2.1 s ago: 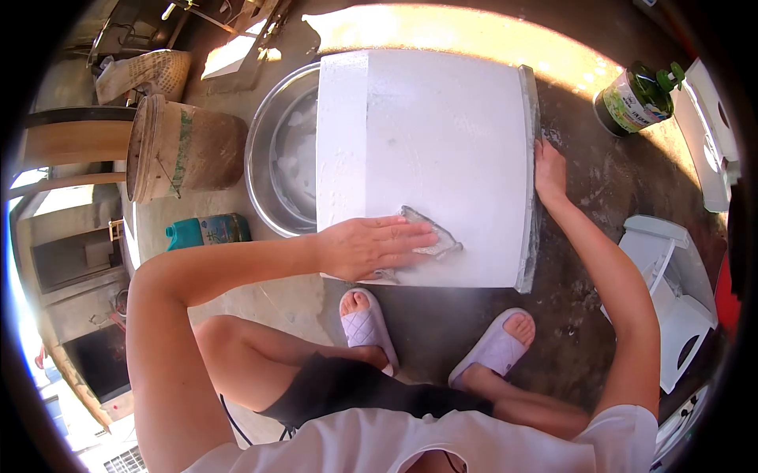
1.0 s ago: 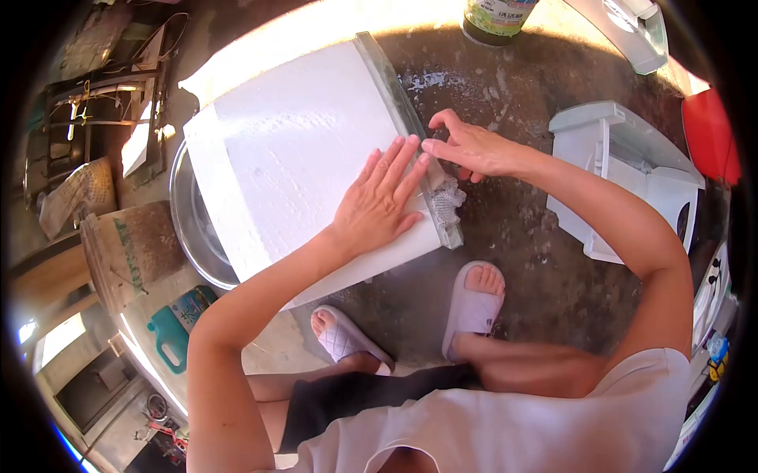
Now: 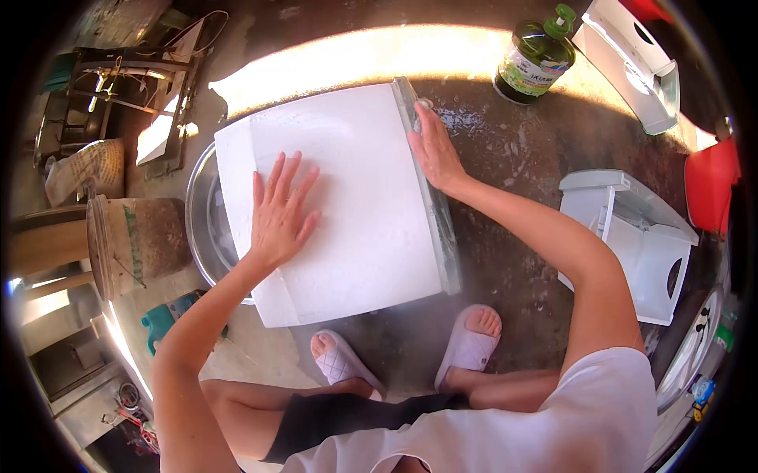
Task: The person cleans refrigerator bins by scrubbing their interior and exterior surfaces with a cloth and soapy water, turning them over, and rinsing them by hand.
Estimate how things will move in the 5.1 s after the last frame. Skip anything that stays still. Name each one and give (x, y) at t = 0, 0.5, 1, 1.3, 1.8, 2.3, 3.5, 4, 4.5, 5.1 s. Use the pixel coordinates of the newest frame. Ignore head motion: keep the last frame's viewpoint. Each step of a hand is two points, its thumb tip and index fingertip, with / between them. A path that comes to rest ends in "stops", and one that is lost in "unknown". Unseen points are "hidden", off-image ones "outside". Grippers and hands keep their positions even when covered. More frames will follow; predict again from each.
large white fridge drawer with clear front: (338, 201) (336, 205) (336, 209) (335, 210) (332, 232) (309, 204) (296, 162) (276, 184) (333, 157) (359, 121)
grey cleaning cloth: (423, 111) (427, 144) (448, 214) (461, 225) (400, 154) (294, 353) hidden hidden hidden (569, 16)
left hand: (314, 209)/(312, 165) (286, 211)/(285, 171) (270, 194)/(255, 164) (216, 187)/(231, 180) (229, 180)/(252, 178) (250, 142)/(273, 152) (264, 226)/(267, 154) (95, 273)/(138, 167) (94, 214)/(151, 193) (77, 153)/(136, 181)
right hand: (410, 135)/(420, 106) (421, 138)/(421, 118) (453, 233)/(442, 207) (462, 230)/(455, 229) (395, 169)/(397, 149) (308, 376)/(295, 366) unknown

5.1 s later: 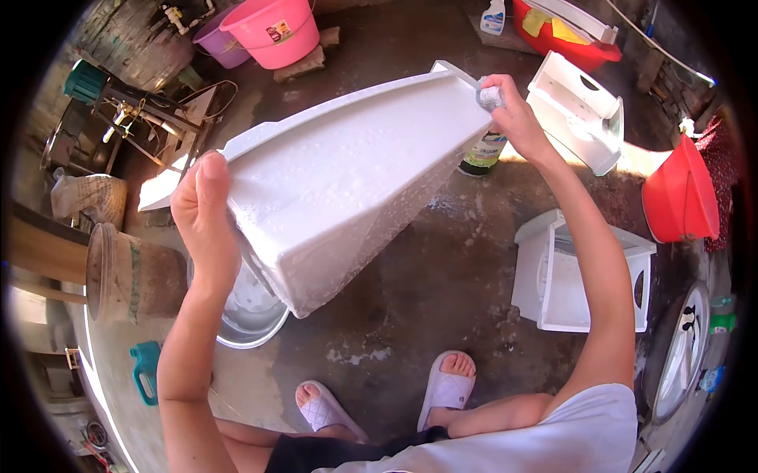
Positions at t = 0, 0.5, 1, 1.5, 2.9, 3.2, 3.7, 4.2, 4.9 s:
large white fridge drawer with clear front: (349, 183) (347, 187) (350, 136) (378, 210) (396, 182) (353, 140) (325, 166) (308, 163) (317, 205)
grey cleaning cloth: (489, 98) (408, 115) (477, 113) (320, 62) hidden (304, 52) (273, 85) (389, 55) (347, 336)
left hand: (207, 156)/(228, 188) (311, 120)/(310, 111) (260, 131)/(269, 122) (238, 86)/(319, 70) (270, 20)/(301, 10) (282, 50)/(320, 42) (262, 136)/(241, 119) (269, 137)/(246, 136) (288, 86)/(278, 93)
right hand: (498, 109)/(487, 90) (405, 119)/(395, 100) (481, 100)/(461, 80) (322, 67)/(312, 18) (279, 26)/(284, 16) (339, 65)/(310, 30) (298, 86)/(271, 54) (381, 62)/(379, 42) (343, 329)/(325, 328)

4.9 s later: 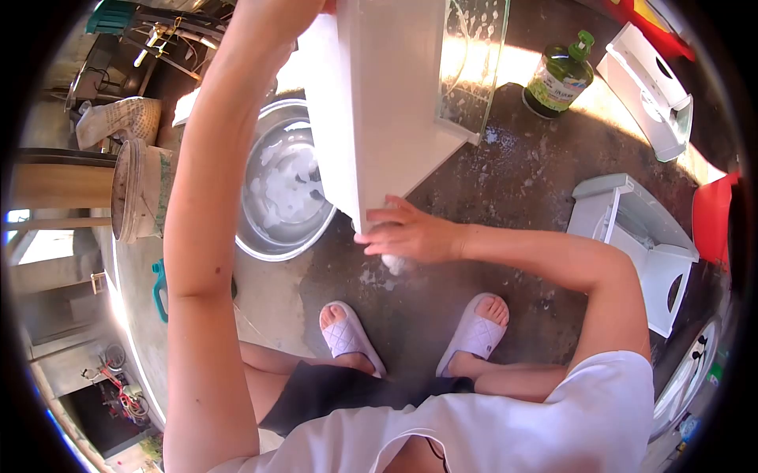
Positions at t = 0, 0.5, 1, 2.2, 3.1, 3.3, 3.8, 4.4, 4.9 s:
large white fridge drawer with clear front: (391, 95) (391, 111) (366, 145) (361, 151) (464, 209) (458, 202) (461, 199) (473, 200) (469, 211)
grey cleaning cloth: (394, 258) (378, 191) (439, 197) (406, 190) (418, 176) (426, 142) (447, 135) (412, 139) (412, 283)
left hand: outside outside (278, 4)/outside (255, 71)/(247, 33) (384, 155)/(375, 134) (391, 124)/(388, 110) (406, 123)/(409, 114) (418, 118)/(421, 112) (416, 118)/(416, 113)
right hand: (390, 249)/(371, 245) (395, 198)/(374, 181) (455, 205)/(445, 196) (420, 190)/(407, 187) (428, 196)/(419, 183) (433, 149)/(423, 141) (449, 146)/(446, 137) (405, 145)/(403, 140) (420, 285)/(413, 282)

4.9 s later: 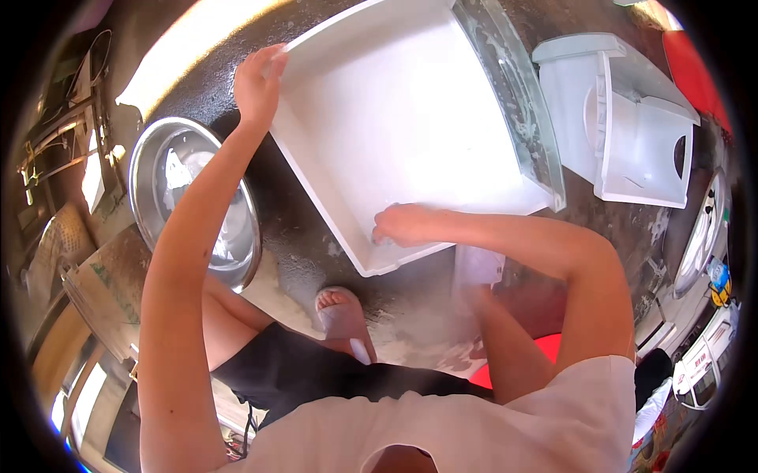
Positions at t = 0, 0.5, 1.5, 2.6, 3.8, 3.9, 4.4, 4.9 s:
large white fridge drawer with clear front: (409, 130) (412, 130) (410, 152) (394, 143) (407, 148) (407, 147) (407, 146) (412, 150)
grey cleaning cloth: (383, 238) (306, 131) (513, 179) (320, 75) (531, 145) (538, 168) (520, 162) (372, 82)
left hand: (283, 56)/(282, 48) (284, 55)/(280, 50) (272, 71)/(268, 51) (273, 91)/(254, 69) (257, 84)/(255, 75) stops
right hand: (392, 237)/(383, 235) (281, 159)/(299, 125) (526, 215)/(525, 185) (349, 52)/(342, 50) (552, 171)/(560, 162) (546, 177)/(555, 171) (522, 163)/(529, 158) (385, 76)/(367, 71)

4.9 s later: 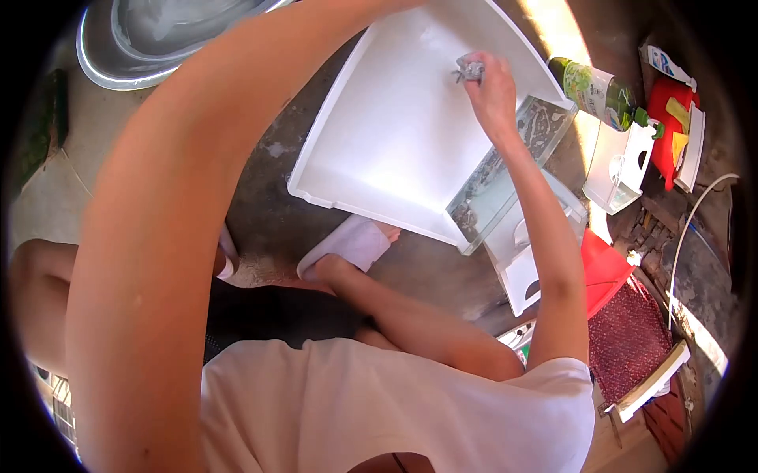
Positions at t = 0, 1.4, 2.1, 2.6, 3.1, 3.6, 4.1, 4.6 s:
large white fridge drawer with clear front: (426, 130) hidden hidden (439, 119) (483, 82) (487, 86) (462, 132) (483, 136)
grey cleaning cloth: (470, 71) hidden hidden (568, 187) (635, 225) (566, 168) (586, 171) (590, 175)

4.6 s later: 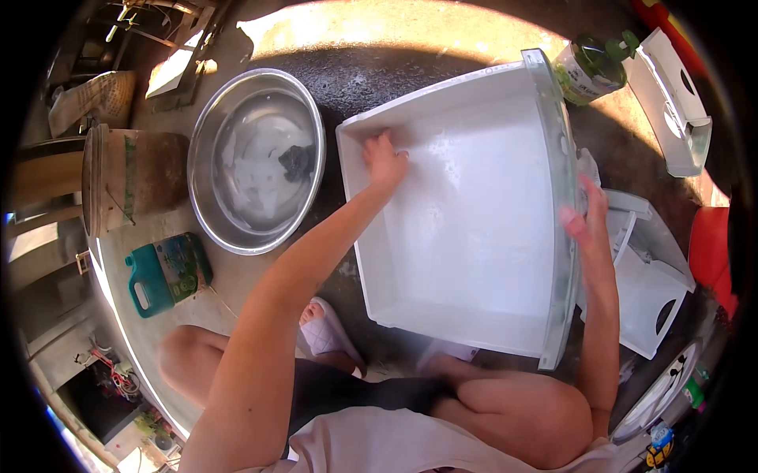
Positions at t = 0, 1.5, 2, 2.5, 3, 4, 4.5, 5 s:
large white fridge drawer with clear front: (464, 213) (463, 207) (449, 204) (441, 178) (446, 182) (471, 180) (424, 127) (351, 108)
grey cleaning cloth: (587, 169) (586, 168) hidden hidden hidden (592, 191) (625, 137) (692, 248)
left hand: (399, 155)/(387, 133) (359, 73)/(353, 38) (237, 138)/(238, 135) (273, 117)/(287, 110) (319, 139)/(330, 150) (350, 212)/(354, 173) (219, 203)/(244, 157) (196, 188)/(216, 173)
right hand: (566, 210)/(580, 175) (569, 202)/(577, 174) (573, 169)/(568, 159) (558, 145)/(560, 140) (556, 159)/(554, 151) (614, 182)/(601, 164) (639, 136)/(645, 139) (698, 235)/(698, 241)

